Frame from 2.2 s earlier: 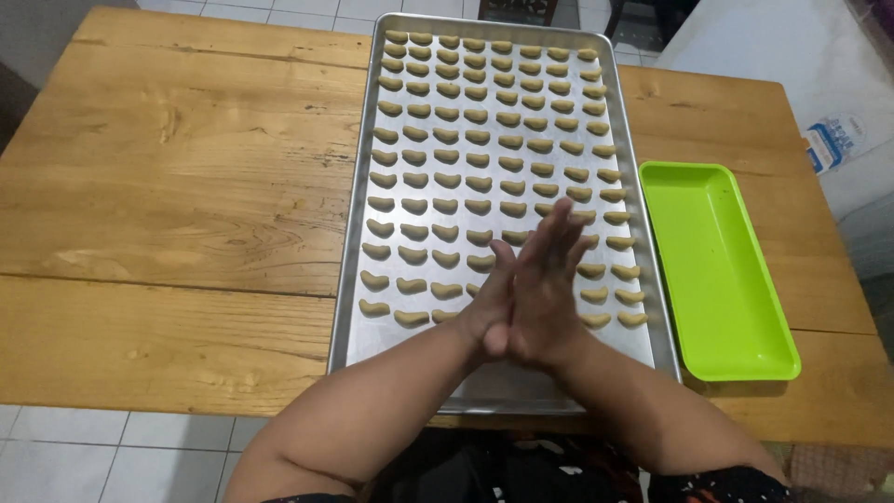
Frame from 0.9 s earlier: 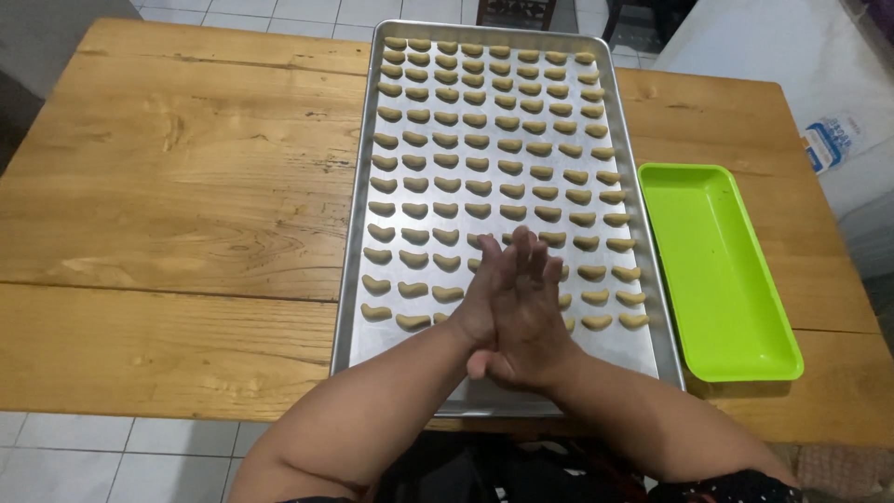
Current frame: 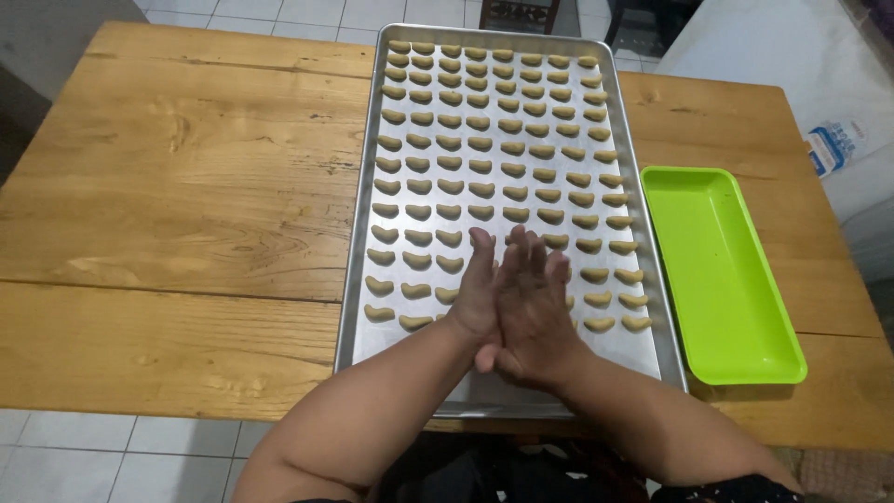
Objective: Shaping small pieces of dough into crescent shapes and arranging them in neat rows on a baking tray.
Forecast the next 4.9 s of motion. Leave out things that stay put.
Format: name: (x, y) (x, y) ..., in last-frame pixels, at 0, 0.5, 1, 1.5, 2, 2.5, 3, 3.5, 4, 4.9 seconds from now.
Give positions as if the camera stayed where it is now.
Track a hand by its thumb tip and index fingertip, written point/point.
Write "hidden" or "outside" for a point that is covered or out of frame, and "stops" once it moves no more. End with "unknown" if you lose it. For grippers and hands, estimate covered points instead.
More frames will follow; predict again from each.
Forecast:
left hand: (474, 229)/(558, 243) (461, 236)/(540, 245) (481, 232)/(568, 229) (497, 237)/(582, 234) (464, 237)/(555, 236) (473, 235)/(568, 209) (485, 233)/(567, 243) (494, 266)/(573, 248) (485, 246)/(571, 241) (478, 246)/(542, 235)
right hand: (476, 367)/(507, 250) (555, 294)/(577, 195) (516, 296)/(568, 200) (475, 385)/(518, 247) (482, 374)/(523, 247) (507, 305)/(551, 209) (532, 285)/(573, 191) (493, 355)/(536, 227) (475, 383)/(515, 256) (499, 334)/(543, 221)

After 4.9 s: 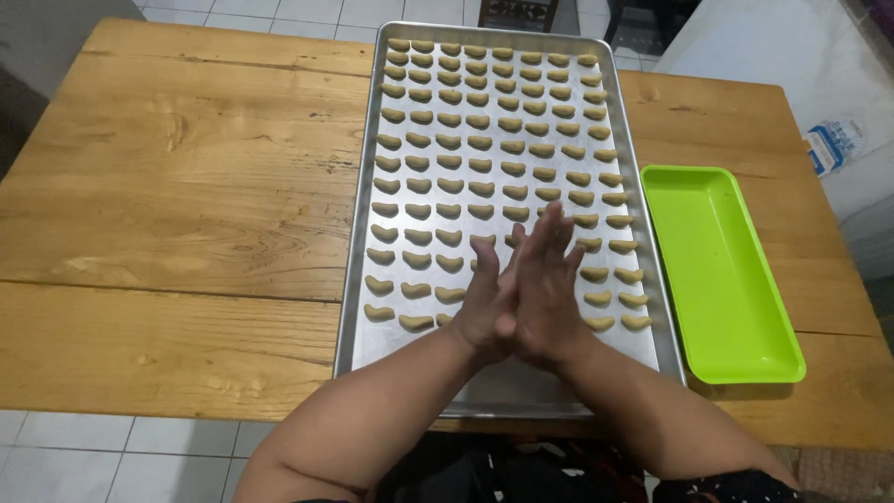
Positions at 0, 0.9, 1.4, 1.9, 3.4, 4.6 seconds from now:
small dough piece: hidden hidden hidden (515, 302) (531, 358) hidden
left hand: (477, 246)/(541, 234) (485, 249)/(566, 219) (474, 289)/(555, 209) (454, 233)/(547, 236) (474, 304)/(488, 288) (492, 306)/(574, 301)
right hand: (498, 335)/(543, 220) (529, 286)/(571, 193) (503, 329)/(539, 219) (536, 300)/(569, 211) (544, 367)/(535, 352) (522, 366)/(547, 257)

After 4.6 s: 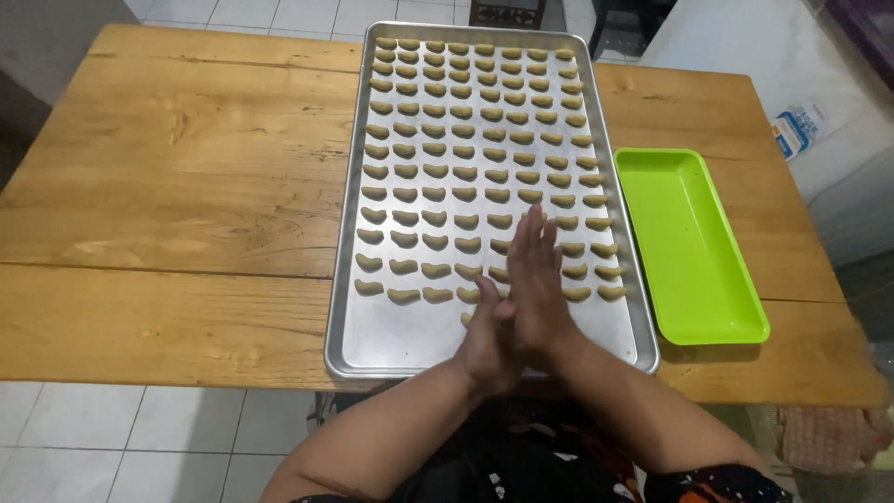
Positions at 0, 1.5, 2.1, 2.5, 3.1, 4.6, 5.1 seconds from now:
small dough piece: hidden hidden (496, 319) (501, 329) (528, 323) (506, 333) hidden
left hand: (473, 266)/(549, 262) (451, 295)/(527, 250) (435, 265)/(529, 240) (448, 272)/(520, 263) (517, 275)/(502, 245) (496, 270)/(541, 268) (478, 255)/(564, 277)
right hand: (499, 314)/(523, 220) (486, 353)/(533, 245) (498, 322)/(525, 224) (505, 341)/(506, 317) (532, 327)/(531, 317) (504, 350)/(511, 324) (514, 316)/(548, 228)

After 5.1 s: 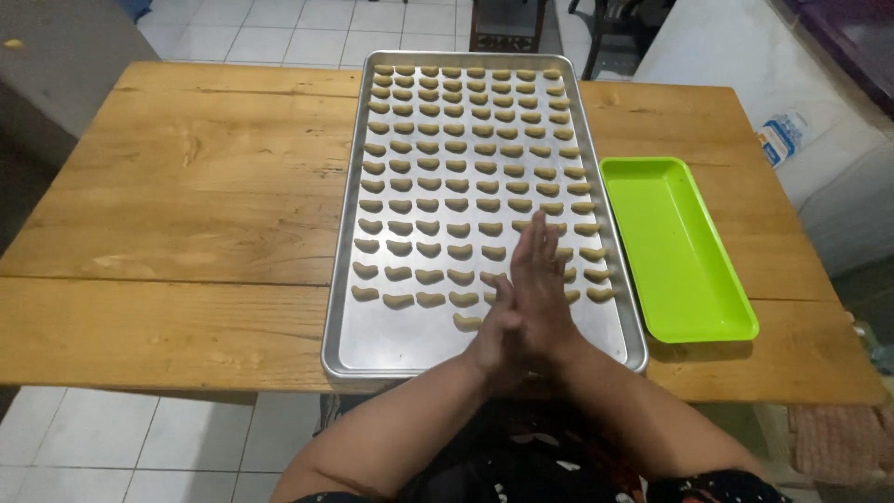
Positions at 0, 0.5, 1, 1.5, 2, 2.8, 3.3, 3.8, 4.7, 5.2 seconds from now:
left hand: (461, 257)/(541, 274) (466, 201)/(538, 214) (437, 201)/(516, 197) (444, 174)/(519, 187) (446, 203)/(503, 211) (432, 195)/(516, 192) (431, 219)/(515, 181) (435, 205)/(513, 203) (424, 185)/(517, 190) (430, 191)/(520, 190)
right hand: (495, 313)/(525, 229) (458, 367)/(493, 239) (476, 230)/(526, 173) (448, 254)/(489, 192) (442, 325)/(470, 217) (450, 280)/(483, 206) (492, 215)/(540, 162) (444, 298)/(493, 195) (454, 306)/(487, 204) (482, 228)/(530, 171)

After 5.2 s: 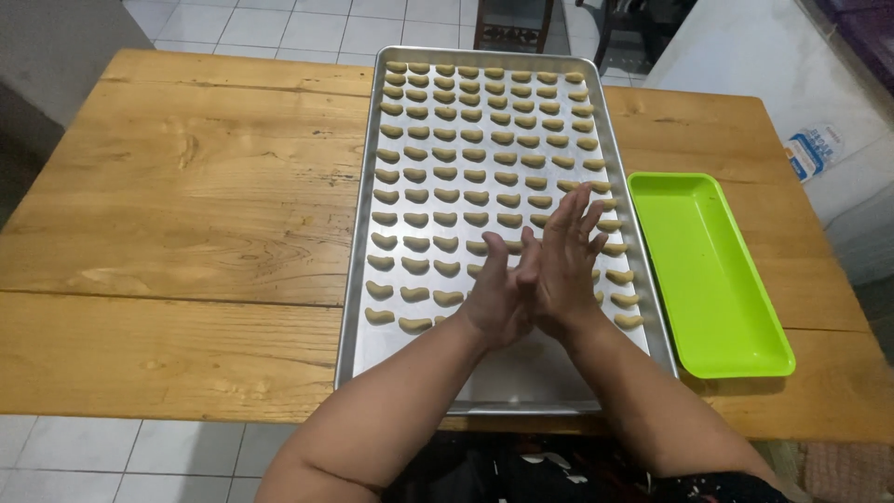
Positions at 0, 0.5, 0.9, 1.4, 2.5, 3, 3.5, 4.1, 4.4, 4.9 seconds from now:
left hand: (468, 221)/(564, 221) (487, 230)/(574, 214) (490, 228)/(562, 223) (478, 219)/(545, 231) (473, 227)/(560, 224) (482, 217)/(545, 231) (474, 220)/(545, 228) (477, 215)/(545, 223) (474, 231)/(560, 192) (487, 214)/(541, 225)
right hand: (515, 255)/(569, 196) (477, 331)/(519, 221) (475, 320)/(526, 221) (471, 368)/(508, 249) (479, 331)/(533, 220) (472, 361)/(511, 245) (502, 312)/(539, 213) (484, 329)/(534, 217) (518, 252)/(568, 191) (483, 316)/(537, 218)

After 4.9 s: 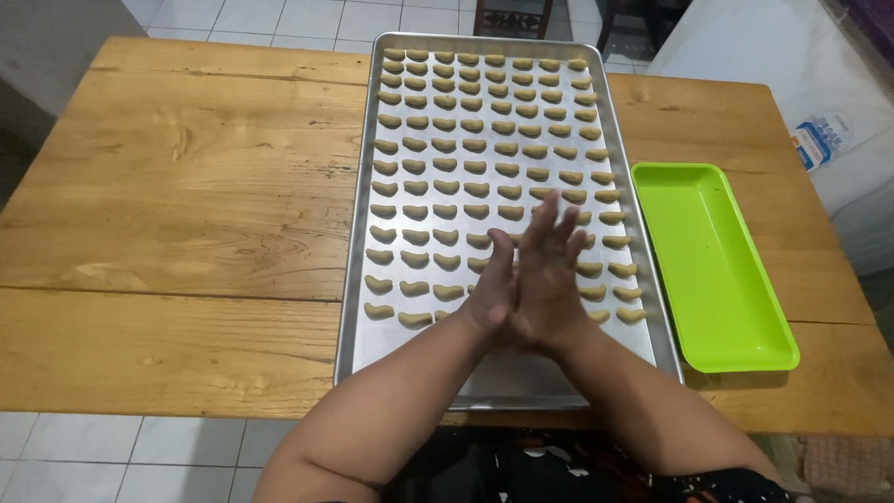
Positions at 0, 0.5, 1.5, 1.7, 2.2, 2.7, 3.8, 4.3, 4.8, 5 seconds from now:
left hand: (490, 210)/(545, 221) (486, 209)/(545, 219) (464, 212)/(562, 215) (451, 219)/(547, 206) (471, 235)/(541, 237) (473, 217)/(578, 211) (457, 212)/(564, 209) (456, 219)/(563, 213) (476, 357)/(526, 226) (455, 217)/(562, 194)
right hand: (485, 313)/(541, 213) (471, 368)/(504, 243) (483, 291)/(525, 209) (489, 306)/(523, 220) (527, 254)/(580, 184) (504, 321)/(554, 211) (517, 264)/(565, 185) (534, 288)/(562, 191) (496, 291)/(541, 207) (505, 290)/(548, 203)

